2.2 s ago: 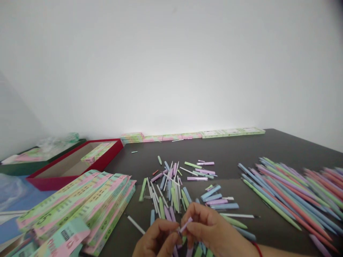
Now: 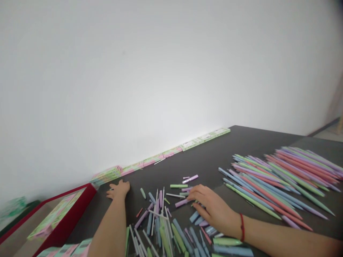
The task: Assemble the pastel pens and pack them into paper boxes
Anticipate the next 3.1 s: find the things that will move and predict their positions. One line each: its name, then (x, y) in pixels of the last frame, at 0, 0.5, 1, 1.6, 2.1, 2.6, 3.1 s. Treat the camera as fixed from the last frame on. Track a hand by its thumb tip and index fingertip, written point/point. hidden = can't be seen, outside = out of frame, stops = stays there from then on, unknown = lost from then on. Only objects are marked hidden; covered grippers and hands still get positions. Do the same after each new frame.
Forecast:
small pale green pen plunger: (143, 182) (152, 177) (188, 175) stops
white pen refill: (159, 161) (159, 161) (159, 161) (159, 161) (159, 161) (158, 167) (157, 174)
left hand: (129, 180)/(125, 177) (144, 173)/(141, 170) (151, 174)/(148, 171) (152, 181)/(150, 179) (198, 205)/(197, 208) (169, 164)/(167, 161) (161, 163)/(159, 161)
right hand: (194, 204)/(187, 203) (196, 207)/(188, 207) (195, 204)/(187, 204) (197, 204)/(189, 203) (195, 198)/(189, 204) (194, 200)/(186, 199) (198, 192)/(190, 192)

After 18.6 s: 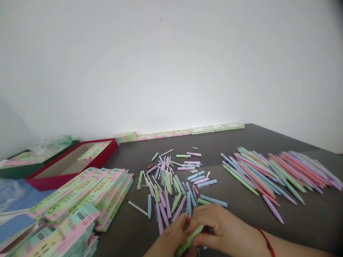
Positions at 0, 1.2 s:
left hand: (192, 239)/(194, 235) (192, 223)/(198, 231)

